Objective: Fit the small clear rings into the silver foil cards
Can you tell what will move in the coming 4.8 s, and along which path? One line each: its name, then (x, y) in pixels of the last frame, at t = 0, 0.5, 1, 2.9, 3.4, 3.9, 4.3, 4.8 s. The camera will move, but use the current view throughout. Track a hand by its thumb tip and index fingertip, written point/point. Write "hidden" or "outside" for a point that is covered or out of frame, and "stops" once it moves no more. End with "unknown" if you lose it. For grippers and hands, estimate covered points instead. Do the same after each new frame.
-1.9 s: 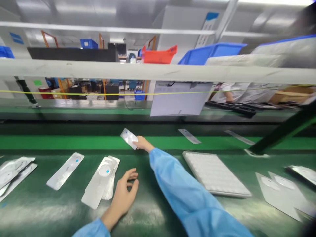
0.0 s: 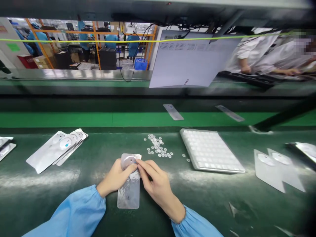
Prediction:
silver foil card: (129, 182) (129, 184) (129, 184) (128, 178) (127, 180) (131, 177) (134, 179) (136, 193)
left hand: (137, 165)/(140, 165) (133, 168)/(133, 172) (133, 167)/(132, 172) (133, 160)/(136, 156) (133, 161)/(136, 158) (132, 159)/(127, 145) (137, 167)/(128, 146) (147, 183)/(152, 179)
right hand: (141, 168)/(134, 160) (140, 168)/(134, 164) (139, 168)/(136, 169) (258, 215)/(252, 205) (178, 191)/(172, 183) unknown

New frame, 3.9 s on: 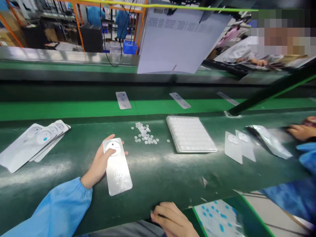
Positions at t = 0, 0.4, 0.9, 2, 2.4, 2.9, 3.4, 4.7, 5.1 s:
silver foil card: (117, 167) (120, 169) (119, 182) (120, 180) (119, 180) (119, 179) (118, 121) (98, 92) (98, 92)
silver foil card: (123, 100) (123, 100) (123, 100) (123, 100) (123, 100) (123, 100) (123, 100) (107, 164) (108, 168)
small clear ring: hidden hidden (134, 169) (131, 168) (128, 165) (128, 165) hidden hidden hidden
left hand: (118, 149)/(114, 136) (123, 157)/(114, 137) (132, 171)/(137, 166) (133, 171)/(133, 166) (134, 176)/(128, 147) (130, 170)/(118, 139) (99, 119)/(89, 110) (119, 150)/(119, 140) (122, 155)/(124, 145)

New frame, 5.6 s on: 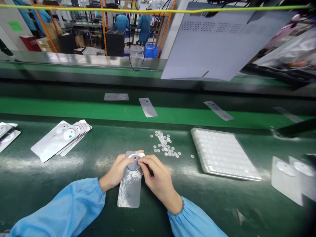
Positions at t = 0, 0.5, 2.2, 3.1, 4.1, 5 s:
silver foil card: (131, 180) (133, 182) (132, 179) (136, 185) (134, 183) hidden
small clear ring: hidden hidden hidden (148, 166) (144, 167) (141, 167)
left hand: (135, 160)/(141, 154) (141, 164)/(142, 154) (140, 162)/(142, 155) (148, 174)/(150, 165) (143, 169)/(146, 171) unknown
right hand: (142, 163)/(137, 163) (147, 164)/(141, 160) outside/(270, 225) (145, 163)/(149, 174) (143, 168)/(145, 173) (140, 167)/(142, 172)

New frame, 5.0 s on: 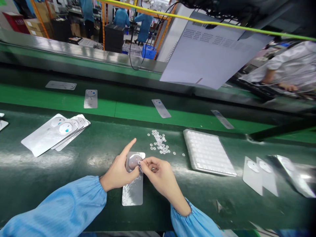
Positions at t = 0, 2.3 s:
silver foil card: (91, 99) (60, 95)
right hand: (139, 163)/(141, 168) (148, 160)/(137, 166)

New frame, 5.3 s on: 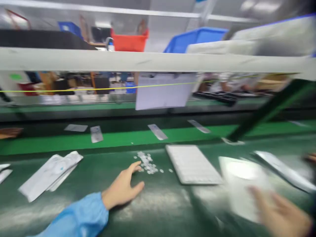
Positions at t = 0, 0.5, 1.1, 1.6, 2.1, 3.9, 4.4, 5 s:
silver foil card: (96, 134) (100, 139) (104, 145) (115, 203) (117, 213) (133, 216) (234, 154) (232, 162)
silver foil card: (157, 132) (157, 132) (157, 132) (157, 132) (157, 132) (157, 132) (118, 130) (131, 136)

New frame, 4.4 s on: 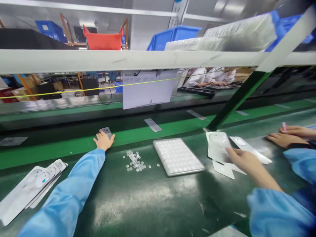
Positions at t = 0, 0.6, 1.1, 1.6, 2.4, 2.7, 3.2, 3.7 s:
silver foil card: (219, 146) (218, 154) stops
silver foil card: (106, 133) (106, 139) (119, 216) (125, 227) (128, 231) stops
left hand: (120, 131)/(117, 130) (121, 142)/(117, 142) (116, 193)/(116, 181) (118, 202)/(121, 192) (116, 211)/(122, 191) (117, 207)/(121, 190) (118, 207)/(121, 191) (118, 203)/(121, 191)
right hand: (227, 143)/(232, 156) (150, 175)/(143, 175) (115, 220)/outside (121, 203)/(113, 197) (120, 201)/(116, 202) (122, 201)/(117, 203) (121, 201)/(116, 195) (124, 198)/(121, 195)

